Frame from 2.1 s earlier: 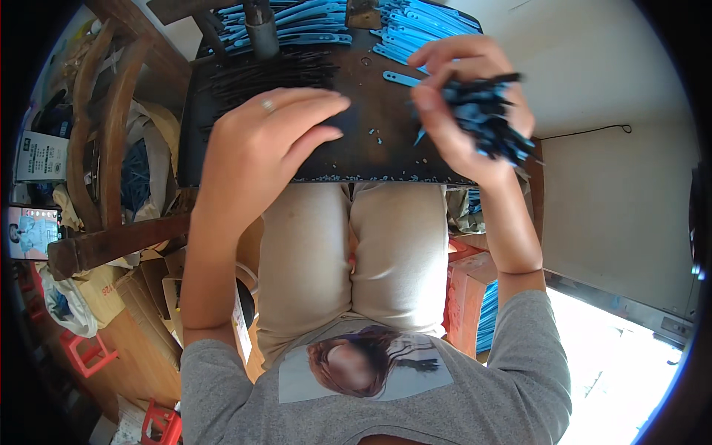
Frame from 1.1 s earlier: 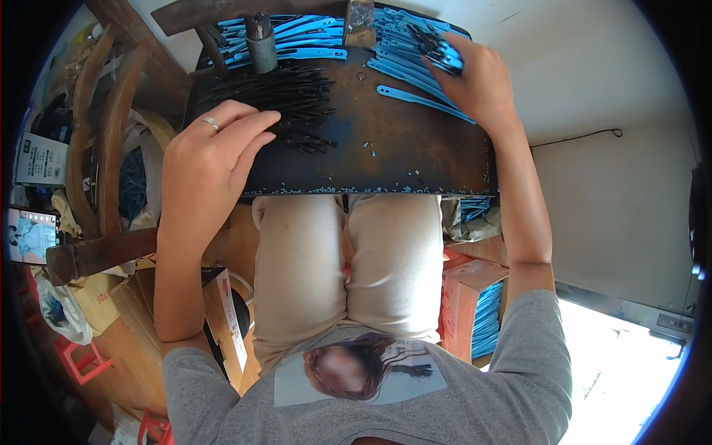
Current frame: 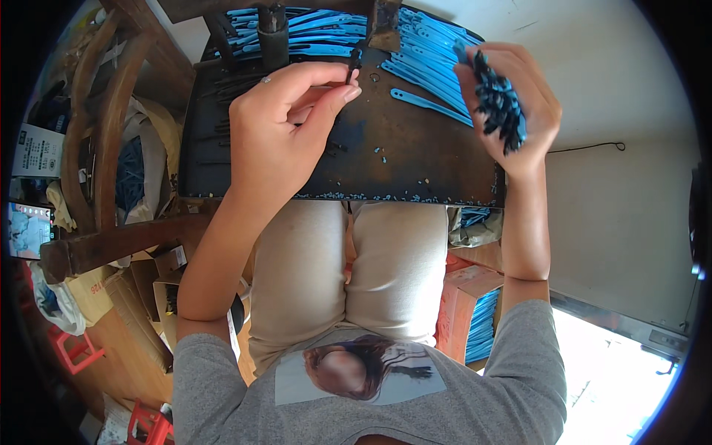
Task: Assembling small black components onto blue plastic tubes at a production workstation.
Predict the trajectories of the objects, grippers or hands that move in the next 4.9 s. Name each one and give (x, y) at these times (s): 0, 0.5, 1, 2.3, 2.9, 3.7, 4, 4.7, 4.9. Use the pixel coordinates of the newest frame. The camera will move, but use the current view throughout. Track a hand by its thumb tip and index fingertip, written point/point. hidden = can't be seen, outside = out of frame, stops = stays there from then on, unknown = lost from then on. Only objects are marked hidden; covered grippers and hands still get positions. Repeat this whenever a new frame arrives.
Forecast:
bundle of blue strips with black hooks: (500, 106) (430, 108) (415, 124) (412, 102) (402, 98) (405, 98) (402, 98) (476, 105) (495, 107)
thin black plastic hook: (354, 65) (351, 59) (347, 72) (351, 57) (358, 44) (358, 46) (350, 44) hidden hidden
blue plastic strip: (462, 55) (365, 70) (366, 70) (372, 48) (374, 46) (374, 47) (368, 50) hidden hidden
left hand: (348, 91)/(347, 74) (348, 85)/(347, 69) (346, 83)/(345, 59) (351, 69)/(353, 52) (351, 67)/(356, 49) (349, 67)/(352, 52) (344, 64)/(348, 47) (328, 153)/(349, 129) (269, 168)/(283, 142)
right hand: (466, 72)/(474, 47) (409, 107)/(385, 67) (389, 110)/(384, 64) (403, 101)/(388, 48) (402, 97)/(388, 46) (407, 99)/(390, 47) (406, 102)/(384, 51) (411, 95)/(436, 67) (453, 86)/(453, 86)

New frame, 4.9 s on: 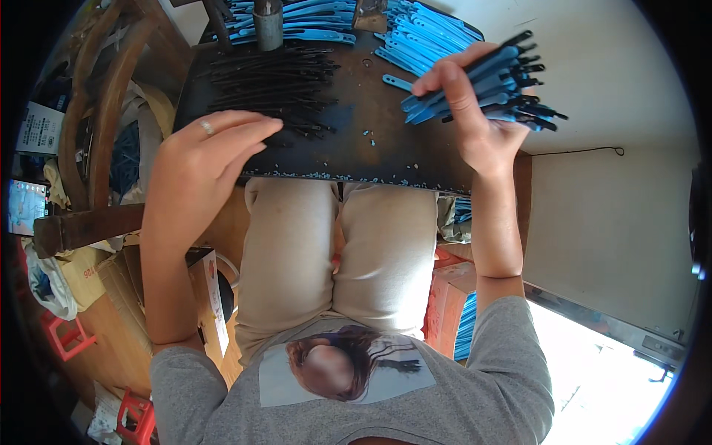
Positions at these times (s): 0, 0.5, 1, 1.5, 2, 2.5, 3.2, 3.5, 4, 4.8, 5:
bundle of blue strips with black hooks: (486, 91) (481, 107) (478, 117) (473, 140) (540, 155) (521, 142) (438, 115) (429, 92) (424, 88) (405, 105) (413, 126)
thin black plastic hook: hidden hidden (314, 76) (352, 112) (338, 101) (372, 89) (345, 23) (353, 30) (354, 28) (359, 61) (372, 65)
blue plastic strip: (400, 85) (400, 85) (400, 85) (413, 115) (474, 100) (490, 103) (382, 62) (375, 44) (374, 40) (370, 68) (385, 77)
left hand: (258, 146)/(273, 120) (235, 148)/(251, 133) (292, 92)/(306, 81) (378, 125)/(363, 110) (380, 121)/(375, 146) (360, 106)/(369, 129) (342, 44)/(348, 39) (340, 50)/(349, 42) (349, 47)/(355, 39) (354, 81)/(371, 56) (364, 106)/(389, 65)
right hand: (444, 69)/(444, 69) (474, 115)/(477, 89) (467, 127)/(468, 99) (465, 146)/(467, 105) (552, 130)/(533, 74) (538, 107)/(510, 68) (418, 120)/(408, 75) (418, 96)/(396, 49) (414, 93)/(392, 43) (391, 112)/(378, 60) (393, 118)/(389, 76)

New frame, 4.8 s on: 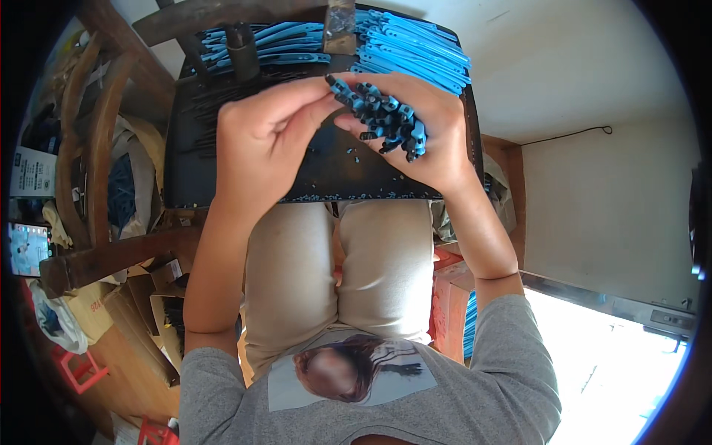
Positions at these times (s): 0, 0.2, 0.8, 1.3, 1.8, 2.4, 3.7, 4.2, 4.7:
bundle of blue strips with black hooks: (385, 117) (397, 135) (432, 154) (398, 153) (399, 153) (406, 156) stops
blue plastic strip: (343, 90) (355, 99) hidden hidden hidden hidden hidden hidden hidden
thin black plastic hook: hidden hidden hidden hidden (247, 122) (235, 119) (229, 124) (226, 107) (242, 109)
blue plastic strip: hidden hidden hidden hidden hidden hidden hidden (456, 63) (520, 142)
left hand: (330, 104)/(343, 78) (342, 128)/(362, 85) (251, 165)/(269, 144) (248, 150)/(264, 131) (229, 132)/(250, 113) (222, 129)/(236, 108) (228, 136)/(223, 123) (222, 122)/(216, 109) (237, 122)/(230, 110)
right hand: (370, 128)/(351, 81) (372, 134)/(364, 95) (409, 151)/(413, 127) (361, 182)/(365, 116) (349, 179)/(368, 105) (371, 159)/(395, 102) (420, 93)/(425, 87) (436, 63)/(436, 59) (564, 167)/(535, 150)

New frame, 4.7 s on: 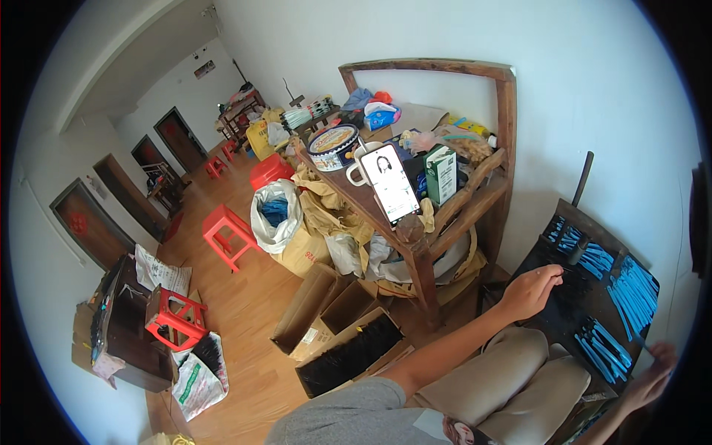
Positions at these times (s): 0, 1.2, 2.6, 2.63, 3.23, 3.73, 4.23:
thin black plastic hook: (560, 274) (556, 273) (551, 269) (550, 270) (545, 272) (485, 239) (472, 191)
blue plastic strip: (650, 349) (609, 345) (620, 300) (623, 298) (654, 335) hidden hidden
left hand: (553, 278)/(556, 270) (550, 274)/(554, 269) (547, 273)/(551, 266) (546, 273)/(550, 267) (543, 274)/(546, 270) (445, 307)/(464, 254) (434, 399)/(456, 332)

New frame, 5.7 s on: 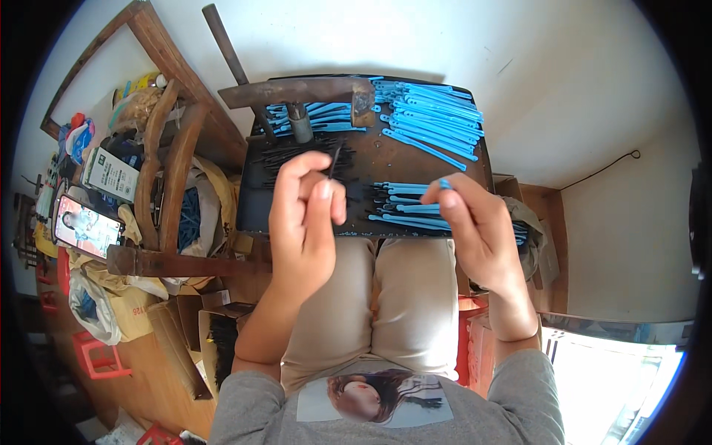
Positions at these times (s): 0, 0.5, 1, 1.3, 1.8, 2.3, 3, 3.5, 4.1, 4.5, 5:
thin black plastic hook: (334, 165) (340, 140) (354, 132) (354, 131) (355, 132) (454, 138) (479, 128) (493, 123) (430, 173) (382, 159) (384, 147)
blue plastic strip: (445, 186) (371, 144) (363, 135) (363, 137) (362, 137) (459, 155) (476, 157) (498, 139) (441, 172) (397, 160) (399, 151)
thin black plastic hook: hidden hidden hidden hidden hidden hidden hidden hidden (322, 188) (342, 131) (355, 129)
blue plastic strip: (425, 148) (425, 148) (425, 148) (425, 148) (425, 148) (425, 148) (425, 148) (450, 141) (410, 149) (359, 139) (363, 132)
left hand: (326, 185)/(328, 154) (343, 150)/(346, 146) (354, 146)/(352, 142) (353, 145)/(352, 141) (356, 146)/(356, 139) (356, 212)/(362, 197) (307, 208)/(316, 200) (305, 215)/(317, 208) (311, 191)/(316, 183) (339, 143)/(341, 131) (352, 139)/(351, 134)
right hand: (445, 193)/(435, 196) (375, 154)/(368, 137) (367, 145)/(366, 140) (366, 143)/(362, 136) (364, 145)/(362, 135) (441, 147)/(441, 152) (464, 166)/(465, 161) (461, 142)/(459, 139) (433, 164)/(409, 145) (378, 159)/(367, 138) (371, 149)/(374, 132)

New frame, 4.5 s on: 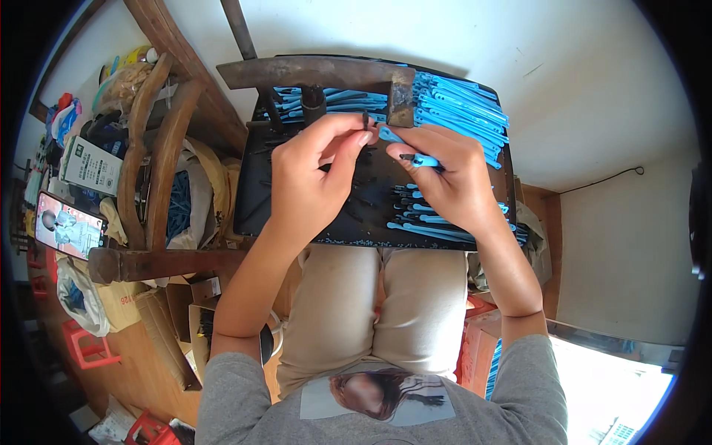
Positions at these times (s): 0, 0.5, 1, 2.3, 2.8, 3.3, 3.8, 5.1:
thin black plastic hook: (407, 158) (409, 143) (406, 143) hidden hidden hidden hidden hidden
thin black plastic hook: (365, 122) (379, 120) (379, 119) hidden hidden hidden hidden hidden
thin black plastic hook: hidden hidden hidden hidden (299, 152) (377, 145) (368, 130) (450, 139)
blue plastic strip: hidden hidden hidden hidden (435, 139) (439, 148) (407, 139) (463, 163)
left hand: (361, 135)/(364, 122) (374, 132)/(374, 125) (375, 131)/(373, 126) (274, 190)/(274, 175) (294, 173)/(295, 156) (380, 157)/(375, 145) (370, 144)/(364, 134) (415, 231)/(416, 212)
right hand: (402, 157)/(393, 132) (393, 145)/(399, 125) (398, 143)/(404, 129) (467, 141)/(471, 126) (441, 129)/(446, 115) (439, 134)/(448, 122) (432, 161)/(414, 129) (424, 176)/(430, 176)

